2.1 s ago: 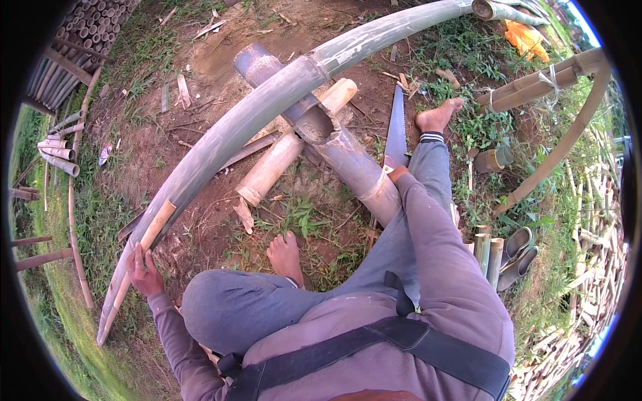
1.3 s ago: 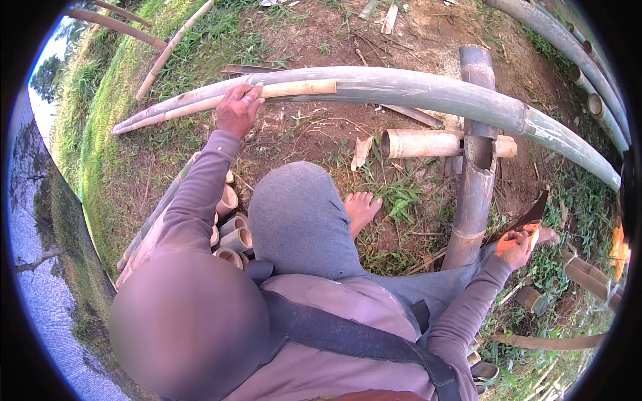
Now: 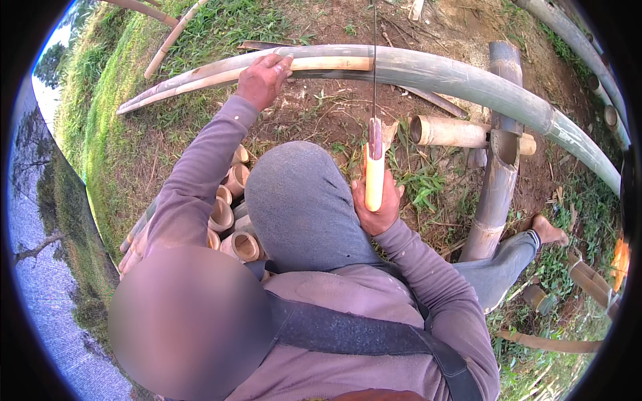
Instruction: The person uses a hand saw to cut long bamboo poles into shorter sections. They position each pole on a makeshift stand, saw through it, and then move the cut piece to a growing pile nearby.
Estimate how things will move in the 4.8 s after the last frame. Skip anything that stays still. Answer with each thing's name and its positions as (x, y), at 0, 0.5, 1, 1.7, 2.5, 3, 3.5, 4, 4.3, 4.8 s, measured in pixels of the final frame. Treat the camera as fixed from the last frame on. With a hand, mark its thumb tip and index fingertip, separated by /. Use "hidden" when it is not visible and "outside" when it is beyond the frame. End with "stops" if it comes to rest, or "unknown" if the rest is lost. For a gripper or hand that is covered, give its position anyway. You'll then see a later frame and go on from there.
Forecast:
hand saw with orange handle: (375, 125) (375, 125) (376, 137) (548, 237) (535, 224) (537, 226) (534, 217) (549, 198) (510, 152) (504, 149)
long green bamboo pole: (451, 77) (451, 77) (451, 77) (451, 77) (487, 95) (501, 96) (508, 103) (498, 93) (498, 97) (490, 93)
thin split bamboo measuring strip: (239, 74) (238, 73) (239, 73) (224, 128) stops
left hand: (288, 74)/(291, 59) (291, 68)/(293, 53) (291, 69)/(291, 54) (266, 87)/(279, 90) (328, 48)/(347, 51) (390, 82)/(394, 96) (430, 95)/(446, 58) (419, 93)/(428, 55) stops
right hand: (351, 181)/(365, 175) (355, 186)/(367, 180) (351, 192)/(366, 182) (513, 237)/(517, 245) (510, 237)/(511, 241) (511, 231)/(513, 238) (514, 229)/(519, 234) (520, 240)/(537, 239) (498, 209)/(514, 196) (493, 209)/(513, 197)

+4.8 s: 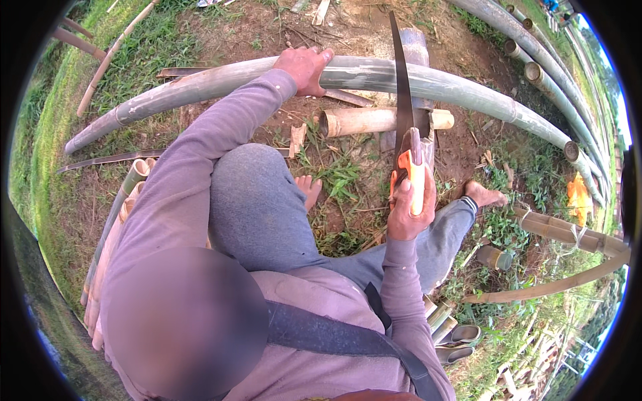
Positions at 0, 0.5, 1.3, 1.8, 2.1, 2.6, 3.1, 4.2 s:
hand saw with orange handle: (406, 122) (406, 123) (403, 161) (410, 105) (403, 101) (408, 90) (408, 97) (481, 194)
left hand: (321, 92)/(326, 54) (322, 91)/(327, 54) (319, 88)/(325, 53) (329, 98)/(335, 62) (320, 89)/(324, 58) (322, 88)/(329, 56) (322, 87)/(332, 52) (304, 86)/(294, 47)
right hand: (406, 181)/(426, 165) (405, 186)/(422, 170) (401, 222)/(415, 206) (419, 155)/(431, 143) (414, 159)/(425, 144) (406, 143)/(422, 131) (409, 153)/(423, 141) (459, 201)/(480, 201)

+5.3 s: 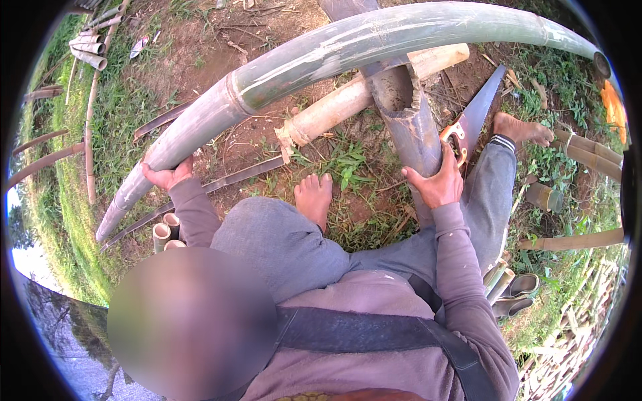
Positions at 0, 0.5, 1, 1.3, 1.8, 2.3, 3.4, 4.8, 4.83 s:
hand saw with orange handle: (471, 118) (471, 118) (474, 117) (472, 116) (492, 136) (485, 147) (368, 134) (484, 160) (484, 160)
long green bamboo pole: (356, 41) (347, 47) (348, 52) (353, 50) (317, 45) (312, 44) (321, 43) (352, 32) (353, 32)
cross-shaped notched bamboo stand: (395, 90) (376, 95) (371, 94) (371, 94) (371, 94) (371, 94) (371, 94) (371, 94) (371, 100)
left hand: (140, 162)/(152, 142) (147, 160)/(162, 140) (209, 129)/(172, 123) (303, 110)/(296, 58) (295, 88)/(280, 42) (261, 98)/(249, 55) (257, 103)/(248, 59) (245, 110)/(238, 59) (247, 109)/(240, 60)
right hand: (407, 170)/(445, 140) (395, 167)/(434, 138) (442, 147)/(456, 141) (437, 153)/(448, 140) (477, 153)/(479, 151) (464, 189)/(468, 183) (398, 214)/(412, 171) (405, 122)/(430, 108) (388, 114)/(417, 96)

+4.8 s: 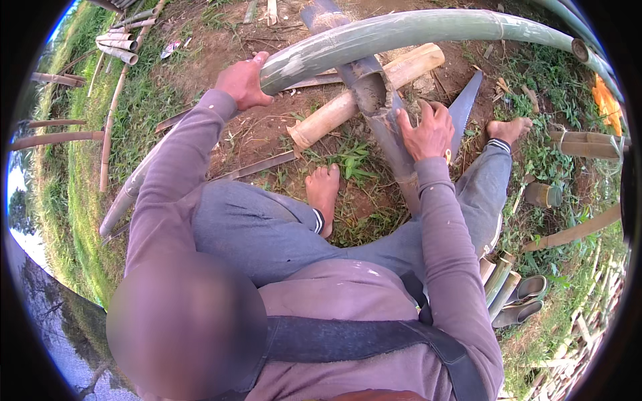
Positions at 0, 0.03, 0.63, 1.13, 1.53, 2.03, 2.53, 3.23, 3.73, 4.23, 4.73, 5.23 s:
hand saw with orange handle: (461, 112) (461, 112) (461, 112) (461, 112) (461, 112) (461, 112) (470, 82) (502, 87) (385, 218) (427, 51) (424, 52) (399, 18)
long green bamboo pole: (356, 39) (358, 39) (357, 40) (366, 41) (334, 53) (374, 37) (399, 31) (407, 30) (379, 36) (383, 33) (383, 28) (384, 27)
cross-shaped notched bamboo stand: (372, 94) (372, 95) (418, 76) (419, 75) (411, 73) stops
left hand: (267, 98)/(264, 57) (268, 97)/(266, 58) (268, 95)/(267, 55) (272, 96)/(271, 58) (279, 98)/(273, 66) (312, 78)/(312, 42) (322, 72)/(317, 34) (340, 70)/(337, 29) (352, 69)/(344, 37) (348, 65)/(335, 35) (345, 60)/(335, 27) (347, 59)/(339, 26)
right hand: (402, 115)/(424, 105) (388, 108)/(413, 95) (428, 81)/(437, 77) (449, 99)/(458, 97) (456, 140)/(448, 138) (461, 150)/(459, 147) (453, 142)/(459, 137) (478, 136)/(487, 137) (487, 167)/(499, 161) (448, 131)/(460, 111) (445, 123)/(458, 103) (428, 74)/(437, 64)

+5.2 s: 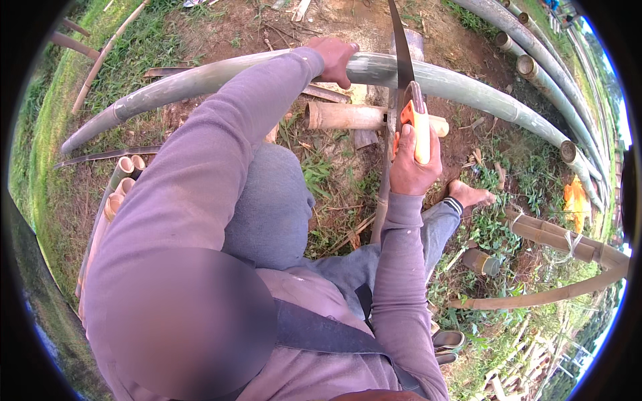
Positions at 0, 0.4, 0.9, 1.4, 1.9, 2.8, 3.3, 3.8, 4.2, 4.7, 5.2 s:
hand saw with orange handle: (407, 80) (408, 125) (405, 72) (404, 137) (407, 157) (403, 138) (402, 116) (402, 110) (401, 56) (402, 74) (401, 147)
left hand: (343, 86)/(350, 53) (343, 86)/(351, 55) (344, 75)/(354, 50) (342, 73)/(349, 51) (342, 76)/(348, 53) (337, 73)/(346, 49) (337, 71)/(347, 48) (339, 65)/(350, 38) (342, 67)/(352, 40) (342, 76)/(351, 48) (343, 73)/(350, 43)
right hand: (409, 128)/(422, 122) (405, 181)/(419, 171) (402, 126)/(415, 117) (400, 185)/(405, 189) (400, 219)/(405, 223) (398, 202)/(405, 203) (400, 175)/(405, 177) (399, 163)/(403, 165) (404, 90)/(408, 95) (402, 118)/(409, 120) (412, 214)/(420, 192)

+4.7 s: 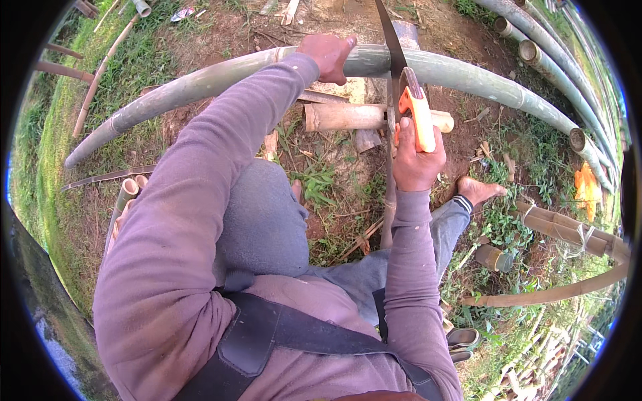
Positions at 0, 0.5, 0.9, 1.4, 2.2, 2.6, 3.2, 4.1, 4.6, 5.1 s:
hand saw with orange handle: (401, 70) (404, 150) (401, 82) (400, 67) (401, 148) (400, 127) (404, 156) (398, 91) (396, 129) (392, 82)
right hand: (403, 121)/(412, 121) (417, 225)/(426, 198) (408, 135)/(421, 121) (407, 117)/(421, 106) (406, 205)/(419, 182) (407, 188)/(426, 167) (414, 213)/(429, 193) (405, 140)/(416, 131) (398, 188)/(404, 187) (384, 122)/(394, 124)

